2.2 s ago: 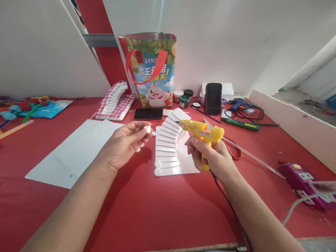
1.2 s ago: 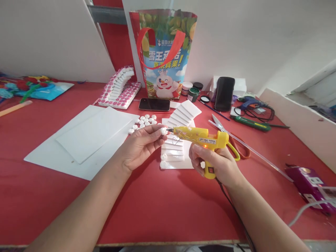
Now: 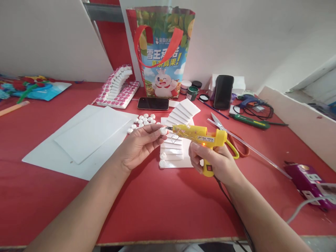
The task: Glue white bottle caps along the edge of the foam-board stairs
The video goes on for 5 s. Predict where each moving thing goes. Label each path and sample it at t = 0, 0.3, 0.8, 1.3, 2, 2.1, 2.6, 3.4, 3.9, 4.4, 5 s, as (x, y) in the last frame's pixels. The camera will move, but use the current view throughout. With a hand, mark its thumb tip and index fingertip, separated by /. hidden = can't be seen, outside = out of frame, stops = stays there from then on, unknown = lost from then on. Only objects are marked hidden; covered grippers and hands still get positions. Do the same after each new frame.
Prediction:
yellow hot glue gun: (201, 136) (207, 131) (213, 128) (212, 128) (211, 128) (211, 128) (207, 127) (211, 127) (214, 126) (215, 126) (208, 129)
white bottle cap: (163, 131) (162, 133) (163, 148) stops
white bottle cap: hidden hidden hidden hidden hidden hidden hidden hidden hidden (151, 123) (162, 129)
left hand: (164, 132)/(163, 125) (164, 133)/(162, 129) (166, 148)/(167, 147) (165, 149)/(168, 152) (164, 148)/(167, 151) (164, 147)/(168, 151) (160, 142)/(166, 143) (131, 113)/(130, 112) (150, 123)/(151, 124) (156, 128)/(154, 127) (160, 131)/(162, 122)
right hand: (191, 143)/(200, 160) (199, 137)/(199, 153) (204, 132)/(203, 148) (203, 132)/(201, 148) (202, 133)/(200, 148) (202, 133)/(200, 147) (200, 132)/(199, 147) (202, 131)/(200, 147) (206, 131)/(203, 145) (206, 131)/(203, 145) (200, 134)/(198, 148)

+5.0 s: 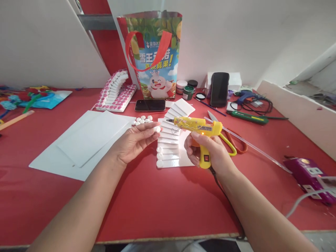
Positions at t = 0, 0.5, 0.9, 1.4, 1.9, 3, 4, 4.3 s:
yellow hot glue gun: (199, 127) (189, 133) (188, 134) (188, 134) (188, 134) (191, 133) (194, 130) (194, 129)
white bottle cap: (157, 130) (157, 130) (157, 130) (158, 130) (156, 130) (153, 127) (159, 143) (158, 143)
left hand: (155, 131)/(157, 123) (157, 131)/(157, 125) (157, 133)/(157, 125) (157, 133)/(157, 125) (155, 132)/(157, 124) (157, 129)/(152, 127) (163, 145)/(158, 147) (157, 138)/(156, 138)
right hand: (190, 132)/(190, 146) (181, 139)/(185, 154) (181, 141)/(187, 155) (180, 141)/(188, 155) (180, 141)/(190, 155) (182, 140)/(190, 154) (186, 137)/(193, 151) (185, 136)/(192, 150)

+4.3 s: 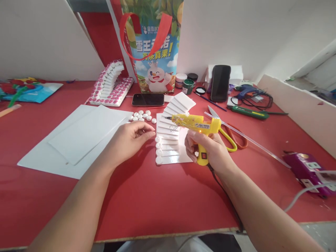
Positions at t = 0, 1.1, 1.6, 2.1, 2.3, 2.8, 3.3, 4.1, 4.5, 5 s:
white bottle cap: hidden hidden hidden hidden hidden hidden hidden (136, 120) (149, 127) (155, 126)
left hand: (157, 134)/(156, 134) (158, 136)/(163, 139) (161, 138)/(163, 142) (162, 138)/(165, 140) (154, 126)/(157, 125) (162, 136)/(154, 139) (121, 119)/(122, 119) (137, 123)/(136, 117) (152, 126)/(153, 124) (159, 129)/(157, 122)

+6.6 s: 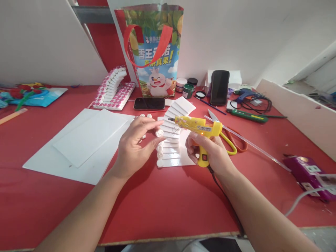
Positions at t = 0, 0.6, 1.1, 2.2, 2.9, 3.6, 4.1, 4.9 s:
yellow hot glue gun: (199, 127) (199, 128) (198, 128) (191, 133) stops
white bottle cap: (160, 133) (152, 131) (152, 126) (157, 129) stops
left hand: (163, 137)/(167, 122) (160, 131)/(157, 127) (158, 128)/(155, 120) (158, 129)/(159, 125) stops
right hand: (189, 133)/(193, 147) (189, 133)/(193, 147) (190, 133)/(194, 149) (183, 141)/(191, 154) (182, 141)/(192, 155) stops

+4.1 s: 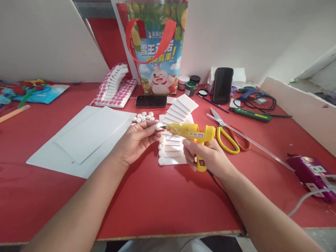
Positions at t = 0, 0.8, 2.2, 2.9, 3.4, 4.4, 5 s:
yellow hot glue gun: (193, 133) (193, 133) (209, 122) stops
white bottle cap: (159, 126) (159, 126) (168, 160) (168, 160) (169, 161) (167, 160) hidden
left hand: (160, 126)/(159, 122) (160, 126)/(158, 122) (169, 156)/(170, 161) (167, 158)/(172, 155) (170, 161)/(173, 160) (165, 161)/(171, 156) (161, 168)/(172, 160)
right hand: (182, 141)/(193, 155) (183, 140)/(195, 154) (201, 127)/(197, 141) stops

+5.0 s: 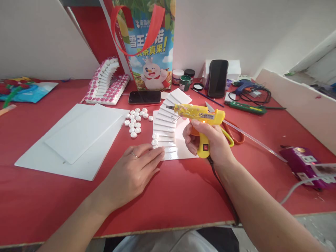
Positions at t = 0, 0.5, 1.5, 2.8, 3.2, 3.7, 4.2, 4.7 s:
white bottle cap: (151, 118) (151, 118) (151, 118) (151, 118) (151, 118) (151, 118) (151, 117) (140, 104)
left hand: (155, 164)/(166, 156) (150, 164)/(163, 156) (161, 158)/(161, 151) (125, 113)/(129, 116) (140, 130)/(137, 129) (134, 122)/(135, 123) (148, 117)/(154, 120) (144, 106)/(145, 106)

